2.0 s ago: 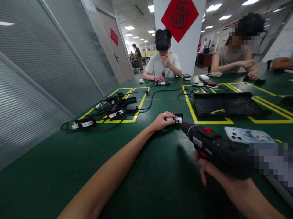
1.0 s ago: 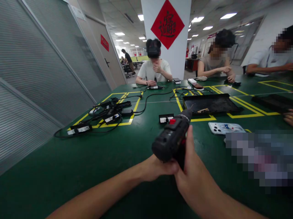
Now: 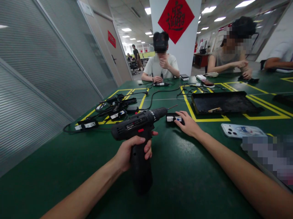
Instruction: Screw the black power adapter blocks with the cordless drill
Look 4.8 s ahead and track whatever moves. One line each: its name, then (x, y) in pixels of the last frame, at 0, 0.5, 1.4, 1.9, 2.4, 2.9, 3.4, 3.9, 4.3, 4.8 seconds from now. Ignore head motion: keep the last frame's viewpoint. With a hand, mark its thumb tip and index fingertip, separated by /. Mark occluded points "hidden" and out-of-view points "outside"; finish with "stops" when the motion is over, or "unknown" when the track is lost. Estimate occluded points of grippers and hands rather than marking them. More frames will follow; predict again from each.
black cordless drill: (138, 135) (141, 139) (144, 142) stops
left hand: (145, 139)/(156, 133) (149, 149)/(157, 140) (152, 149)/(160, 143) (153, 148)/(159, 142) (152, 147)/(159, 142) (153, 147)/(159, 141) (153, 148)/(160, 142) stops

